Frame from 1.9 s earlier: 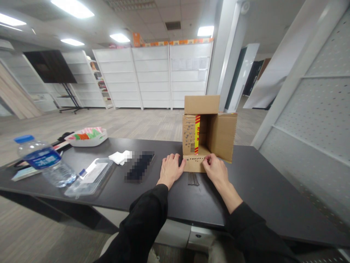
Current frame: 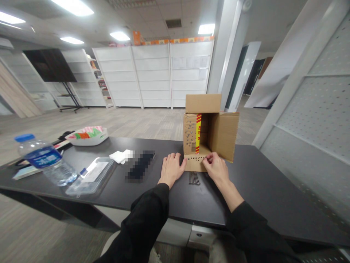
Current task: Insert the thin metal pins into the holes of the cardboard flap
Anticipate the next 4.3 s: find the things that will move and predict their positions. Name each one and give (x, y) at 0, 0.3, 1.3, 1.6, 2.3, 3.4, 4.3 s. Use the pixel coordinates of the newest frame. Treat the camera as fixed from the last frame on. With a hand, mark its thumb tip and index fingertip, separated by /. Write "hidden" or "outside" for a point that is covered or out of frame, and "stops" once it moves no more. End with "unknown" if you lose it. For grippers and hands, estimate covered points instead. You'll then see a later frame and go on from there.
thin metal pin: (205, 158) (206, 158) (207, 157) (208, 157) (209, 156) (204, 169) (199, 179)
right hand: (206, 160)/(207, 159) (206, 160)/(207, 160) (207, 158)/(206, 158) (207, 158)/(206, 157) (208, 157)/(208, 157) (205, 169)/(204, 171) (205, 187)/(202, 187)

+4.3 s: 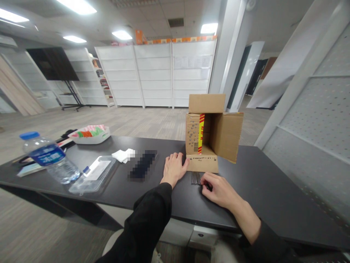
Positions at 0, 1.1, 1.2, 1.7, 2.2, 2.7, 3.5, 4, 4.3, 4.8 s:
right hand: (207, 187)/(204, 187) (208, 186)/(204, 185) (208, 186)/(204, 185) (202, 185)/(197, 180) (197, 186)/(190, 179) (198, 186)/(192, 181) (198, 185)/(193, 181) (198, 186)/(191, 182) (198, 186)/(192, 182) (200, 185)/(194, 182)

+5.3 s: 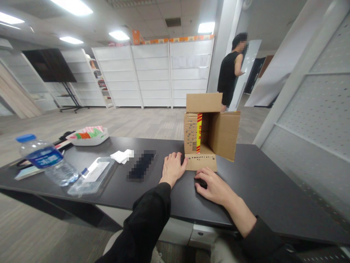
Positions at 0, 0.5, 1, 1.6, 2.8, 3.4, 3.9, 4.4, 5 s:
thin metal pin: hidden hidden hidden hidden hidden (197, 176) (197, 169) stops
right hand: (198, 184)/(195, 182) (199, 184)/(196, 182) (199, 184)/(196, 179) (199, 184)/(196, 178) (198, 180)/(196, 179) (199, 175)/(197, 177) (199, 169)/(197, 171) stops

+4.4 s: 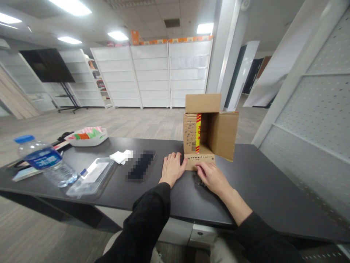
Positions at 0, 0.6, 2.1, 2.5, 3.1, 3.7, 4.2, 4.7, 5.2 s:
thin metal pin: (197, 167) (196, 168) (191, 157) stops
right hand: (198, 168)/(196, 169) (197, 171)/(195, 171) (191, 159)/(189, 160) (192, 159)/(189, 159) (193, 158)/(190, 158) (193, 159)/(190, 159) (194, 158)/(192, 158) stops

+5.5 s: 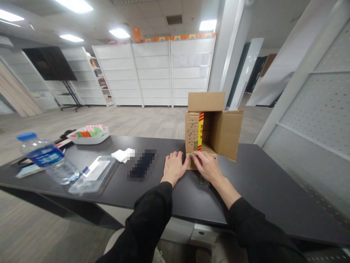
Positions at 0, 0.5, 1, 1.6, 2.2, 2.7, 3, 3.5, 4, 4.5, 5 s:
right hand: (195, 157)/(191, 155) (194, 157)/(193, 157) (194, 158)/(191, 159) (194, 158)/(192, 158) (195, 158)/(194, 160) (197, 160)/(195, 161) (197, 167)/(196, 167) (197, 179)/(196, 174) (197, 180)/(197, 176) (199, 183)/(196, 176) (199, 183)/(196, 177)

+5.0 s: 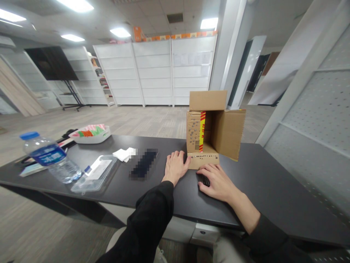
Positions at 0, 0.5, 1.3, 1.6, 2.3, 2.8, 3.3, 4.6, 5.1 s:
thin metal pin: hidden hidden (198, 171) (198, 170) (196, 158) (196, 155) stops
right hand: (201, 183)/(198, 176) (200, 182)/(198, 177) (199, 170)/(200, 174) (199, 170)/(199, 173) (198, 161)/(196, 162) (197, 157)/(195, 158) stops

